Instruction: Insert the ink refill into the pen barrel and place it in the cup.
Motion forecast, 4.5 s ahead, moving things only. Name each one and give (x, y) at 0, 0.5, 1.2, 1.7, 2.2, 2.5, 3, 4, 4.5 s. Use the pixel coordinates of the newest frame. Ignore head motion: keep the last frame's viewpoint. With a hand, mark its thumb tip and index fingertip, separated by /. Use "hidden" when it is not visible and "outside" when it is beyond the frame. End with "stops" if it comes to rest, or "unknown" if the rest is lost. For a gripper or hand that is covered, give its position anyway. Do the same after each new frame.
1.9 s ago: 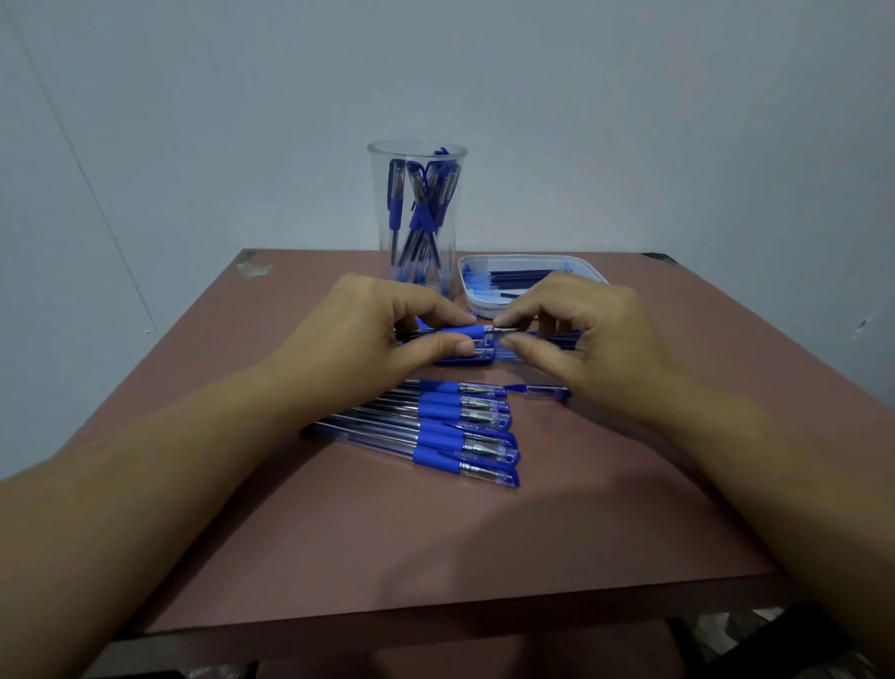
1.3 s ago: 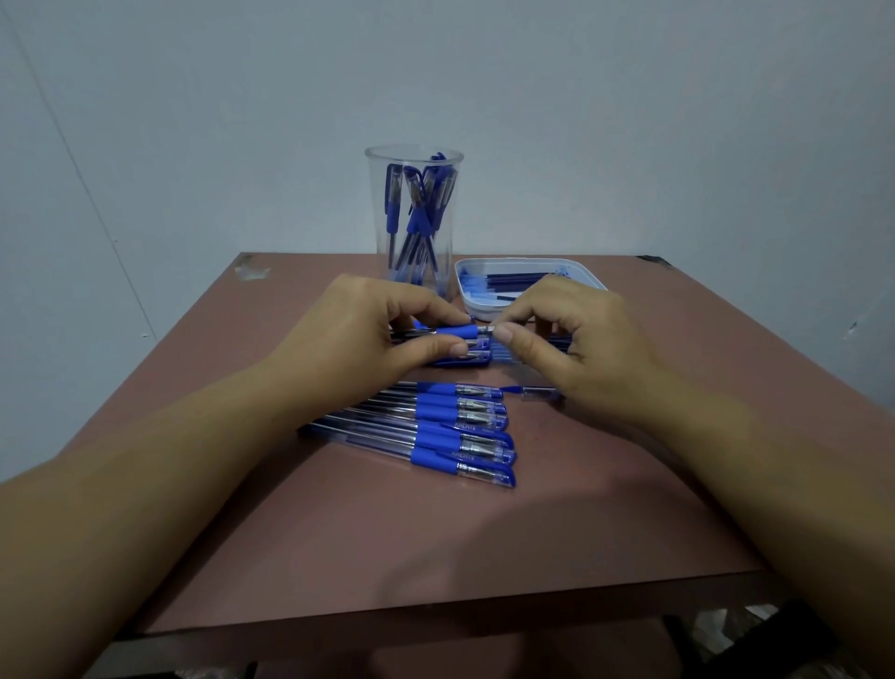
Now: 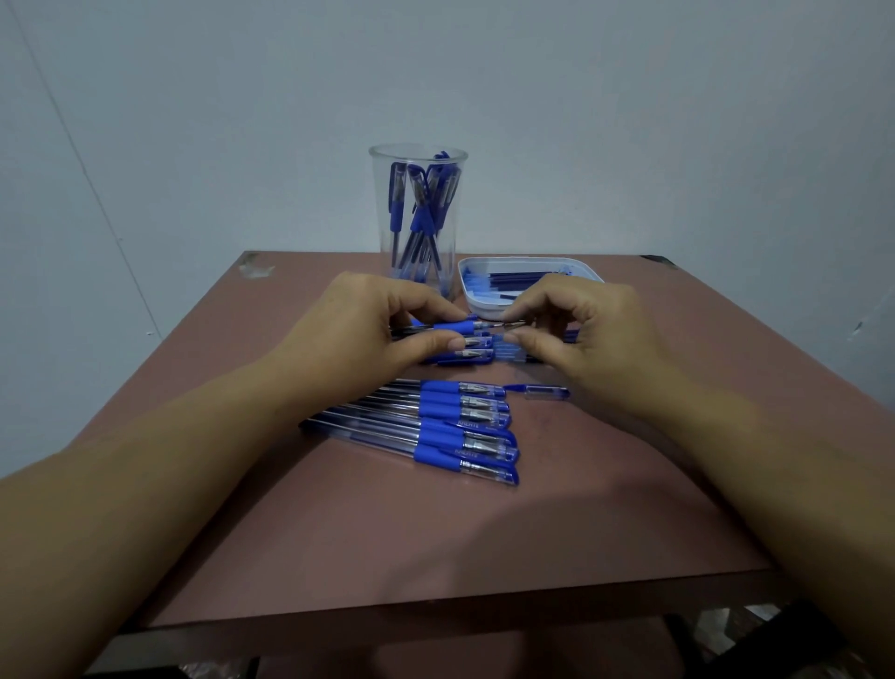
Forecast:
clear pen barrel with blue grip: (421, 330) (416, 330) (422, 332) (420, 334) (423, 337) (412, 328) (407, 326) (400, 322) (400, 317)
metal pen tip cone: (506, 325) (516, 376) stops
blue ink refill: hidden (485, 329) (496, 329) (510, 330) (542, 334) (562, 326) (565, 336) hidden hidden
blue ink refill: (521, 297) (521, 297) (521, 297) (521, 297) (521, 297) (521, 297) (521, 297) (523, 297) (543, 271)
left hand: (465, 342)/(476, 319) (453, 343)/(464, 318) (466, 347)/(476, 322) (466, 351)/(475, 322) (468, 355)/(479, 328) (456, 343)/(463, 319) (449, 338)/(458, 316) (438, 330)/(443, 309) (438, 327)/(447, 305)
right hand: (505, 332)/(501, 319) (526, 366)/(501, 372) (512, 331)/(516, 327) (529, 334)/(530, 328) (516, 344)/(514, 329) (549, 332)/(548, 327) (560, 341)/(554, 333) (528, 297)/(528, 297) (544, 272)/(543, 269)

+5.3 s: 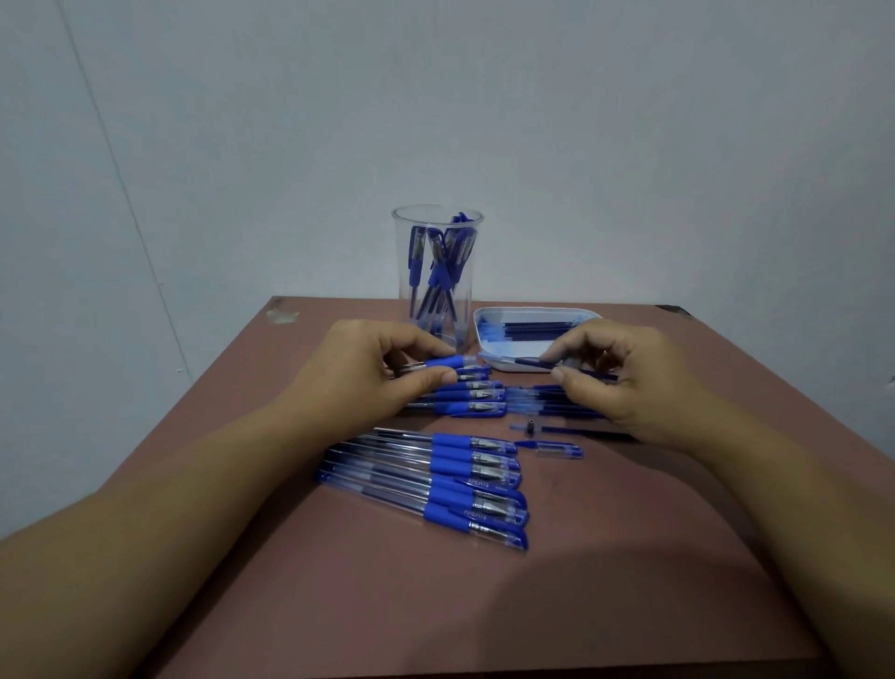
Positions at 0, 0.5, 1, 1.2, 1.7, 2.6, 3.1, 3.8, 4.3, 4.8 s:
clear pen barrel with blue grip: (417, 367) (418, 372) (419, 373) (428, 384) stops
metal pen tip cone: (530, 428) (530, 428) (530, 428) (530, 428) (530, 428) (530, 428) (528, 386) (499, 381) stops
blue ink refill: (551, 365) (547, 376) (546, 382) (532, 387) (519, 386) (497, 383) (497, 382) hidden hidden hidden
left hand: (459, 374)/(464, 352) (456, 383)/(462, 360) (457, 382)/(461, 364) (465, 400)/(476, 373) (467, 398)/(474, 373) (472, 400)/(482, 373) (471, 401)/(478, 376) (476, 398)/(483, 375) stops
right hand: (549, 372)/(544, 362) (547, 383)/(537, 375) (544, 388)/(536, 379) (535, 389)/(520, 383) (527, 391)/(509, 380) (521, 394)/(511, 371) (525, 388)/(528, 389) (500, 379)/(497, 384) (500, 393)/(492, 364) (502, 386)/(497, 379)

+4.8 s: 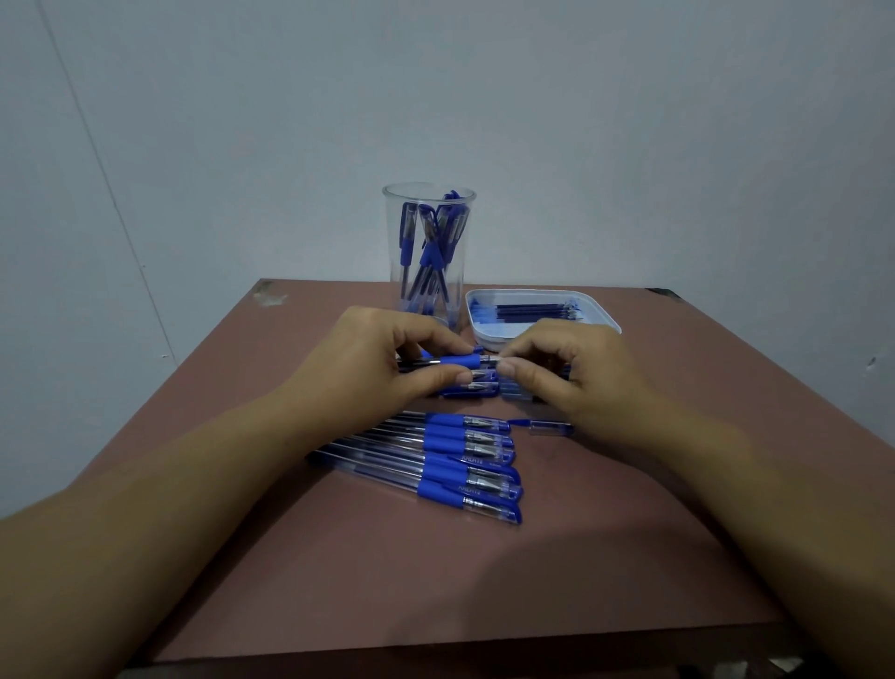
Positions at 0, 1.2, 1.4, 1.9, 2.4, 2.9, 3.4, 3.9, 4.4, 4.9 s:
clear pen barrel with blue grip: (427, 363) (424, 356) (420, 354) (422, 356) (427, 360) (431, 361) (507, 241) (458, 164) (432, 252) hidden
clear and blue pen cap: (541, 426) (541, 426) (535, 418) (524, 351) (505, 357) (499, 357) (583, 195) (519, 115) (444, 197) hidden
left hand: (473, 375)/(481, 350) (470, 369)/(474, 347) (463, 367)/(465, 344) (463, 371)/(469, 348) (470, 370)/(476, 346) (474, 365)/(475, 344) (425, 266)/(400, 196) (426, 286)/(409, 180) (429, 297)/(409, 190) (475, 386)/(457, 295)
right hand: (495, 364)/(491, 357) (519, 387)/(518, 353) (537, 431)/(531, 417) (514, 358)/(515, 345) (496, 357)/(488, 346) (493, 357)/(487, 351) (572, 203)/(611, 175) (510, 122)/(539, 97) (448, 178)/(439, 195) (493, 358)/(479, 342)

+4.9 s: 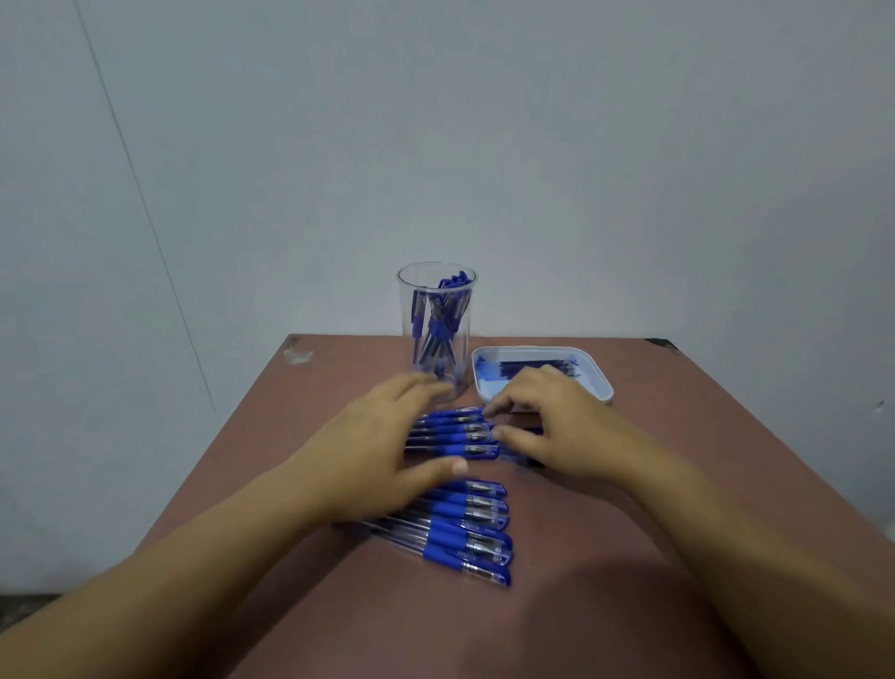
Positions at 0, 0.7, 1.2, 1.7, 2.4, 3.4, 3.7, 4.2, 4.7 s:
clear pen barrel with blue grip: (427, 449) (438, 439) (459, 428) (451, 440) (435, 437) (429, 442) stops
clear and blue pen cap: (480, 452) (483, 437) (511, 419) (508, 432) (541, 465) (528, 501) stops
left hand: (471, 464)/(459, 375) (467, 475)/(458, 409) (470, 434)/(485, 414) (470, 439)/(485, 413) (462, 442)/(472, 415) (466, 445)/(475, 419) stops
right hand: (491, 428)/(479, 412) (485, 421)/(485, 428) (511, 426)/(505, 415) (509, 431)/(500, 423) (541, 466)/(543, 459) (496, 437)/(492, 439) (501, 446)/(487, 427) (492, 439)/(491, 423) (491, 435)/(490, 433)

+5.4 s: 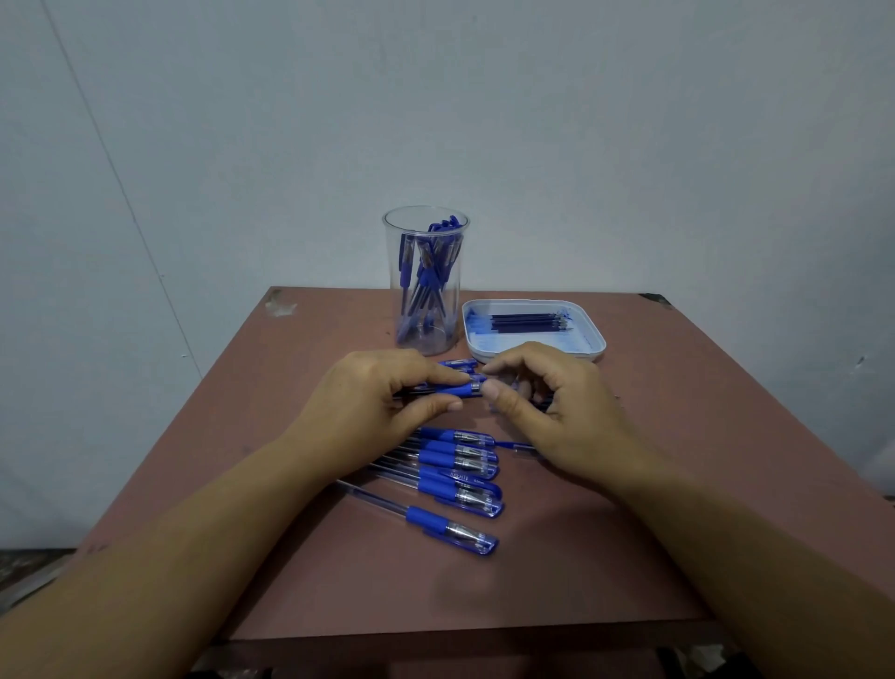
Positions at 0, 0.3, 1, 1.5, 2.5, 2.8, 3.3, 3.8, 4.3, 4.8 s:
metal pen tip cone: (484, 388) (486, 387) (488, 389) (484, 392) (508, 429) stops
blue ink refill: hidden hidden hidden hidden (484, 387) (491, 389) (498, 390) (524, 388) (544, 382) (557, 384)
left hand: (458, 398)/(469, 373) (458, 398)/(468, 373) (459, 400)/(468, 374) (459, 403)/(465, 375) (452, 398)/(458, 369) (457, 401)/(464, 374) (456, 402)/(462, 374) (457, 403)/(462, 377) (447, 395)/(452, 368) (439, 393)/(445, 365)
right hand: (485, 384)/(482, 374) (478, 397)/(478, 375) (479, 394)/(479, 377) (481, 396)/(479, 389) (508, 407)/(502, 387) (488, 401)/(489, 388) (504, 397)/(501, 388) (509, 398)/(509, 382) (536, 389)/(533, 382) (568, 388)/(568, 386)

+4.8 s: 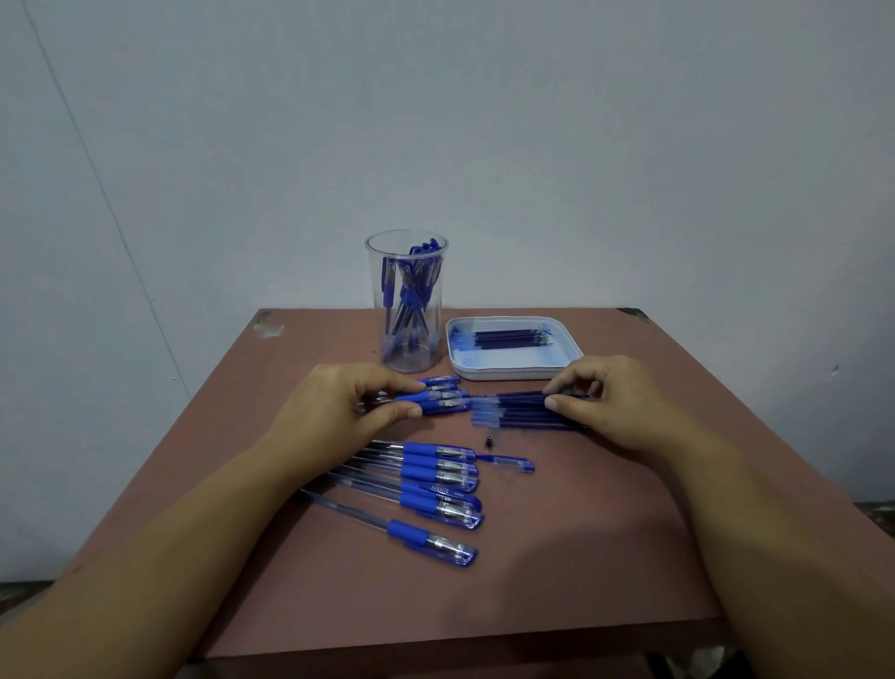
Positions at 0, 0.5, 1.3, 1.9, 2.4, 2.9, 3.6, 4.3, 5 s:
blue ink refill: hidden hidden (501, 350) (516, 353) (510, 394) (503, 402) (501, 407) (501, 410) (516, 380)
left hand: (420, 409)/(426, 381) (418, 410)/(426, 381) (417, 408)/(423, 383) (421, 409)/(431, 382) (420, 406)/(430, 379) (422, 404)/(431, 377) (423, 416)/(431, 394) (423, 419)/(435, 400) (420, 399)/(429, 376)
right hand: (547, 401)/(547, 399) (542, 394)/(541, 391) (506, 349)/(500, 346) (516, 358)/(510, 357) (506, 402)/(500, 395) (497, 414)/(490, 405) (502, 414)/(492, 408) (500, 410)/(490, 407) (516, 382)/(510, 377)

